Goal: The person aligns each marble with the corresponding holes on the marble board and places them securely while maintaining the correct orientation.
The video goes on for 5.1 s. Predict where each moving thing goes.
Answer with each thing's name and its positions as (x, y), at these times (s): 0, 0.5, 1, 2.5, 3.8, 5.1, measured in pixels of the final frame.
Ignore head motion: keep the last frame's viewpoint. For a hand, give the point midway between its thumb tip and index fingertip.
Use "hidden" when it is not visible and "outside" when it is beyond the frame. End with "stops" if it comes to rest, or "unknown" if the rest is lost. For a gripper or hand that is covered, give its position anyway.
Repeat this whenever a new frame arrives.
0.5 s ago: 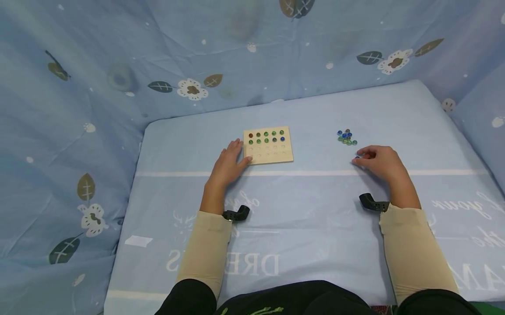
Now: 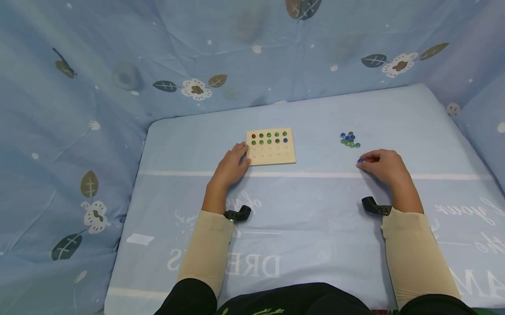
blue glass marble: (361, 161) (360, 161) (346, 158) (255, 150) stops
right hand: (357, 161) (357, 162) (342, 159) (251, 151) (249, 150) (333, 125)

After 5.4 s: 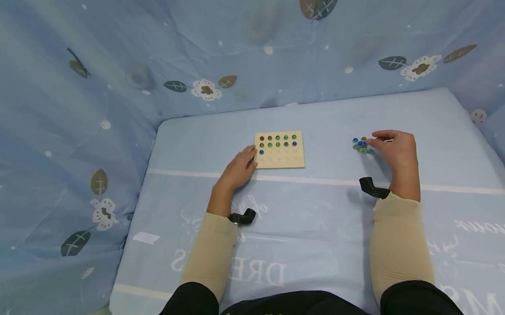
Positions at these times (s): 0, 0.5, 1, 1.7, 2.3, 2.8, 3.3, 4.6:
green glass marble: (370, 152) (370, 152) (369, 151) (369, 150) (371, 141) (318, 141) (283, 151) (261, 157)
right hand: (367, 136) (368, 149) (367, 151) (368, 152) (367, 140) (316, 140) (280, 152) (256, 159)

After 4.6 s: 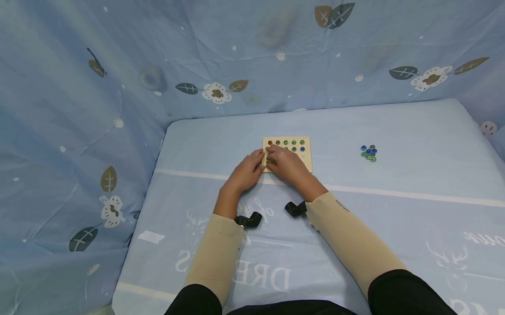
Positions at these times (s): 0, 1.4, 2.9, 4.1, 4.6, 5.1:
right hand: (264, 163) (273, 154) (355, 140) (361, 148) (361, 147) (354, 143)

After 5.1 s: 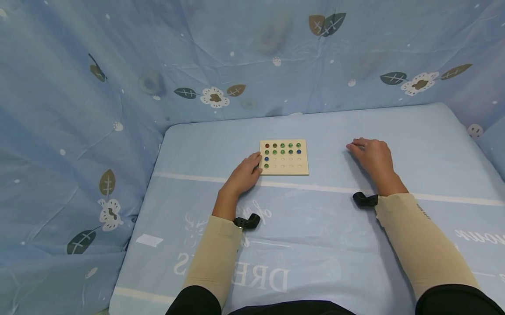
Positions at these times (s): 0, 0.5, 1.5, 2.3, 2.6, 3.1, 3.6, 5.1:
blue glass marble: (352, 144) (319, 144) (280, 156) (275, 158) stops
right hand: (348, 145) (316, 145) (276, 156) (271, 158) (271, 158) (274, 153) (288, 149) (370, 152)

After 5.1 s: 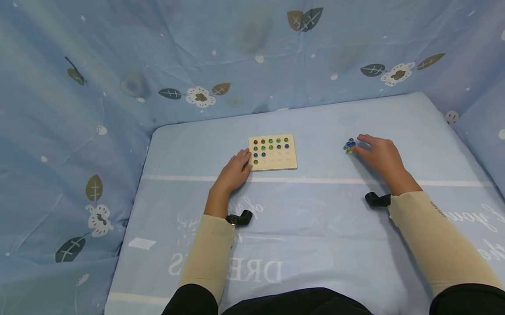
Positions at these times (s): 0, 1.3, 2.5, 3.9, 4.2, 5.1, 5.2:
green glass marble: hidden (355, 151) (356, 148) (278, 154) (270, 158) (263, 160) (263, 161)
right hand: (354, 144) (353, 152) (354, 147) (275, 154) (266, 158) (261, 163) (262, 164)

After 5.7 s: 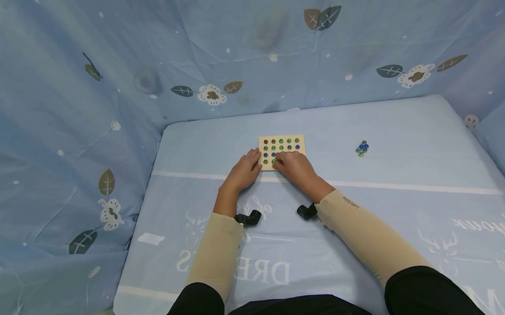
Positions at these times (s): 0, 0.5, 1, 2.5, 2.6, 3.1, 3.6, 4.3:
right hand: (272, 165) (272, 159) (281, 155) (360, 144) (363, 145) (364, 155) stops

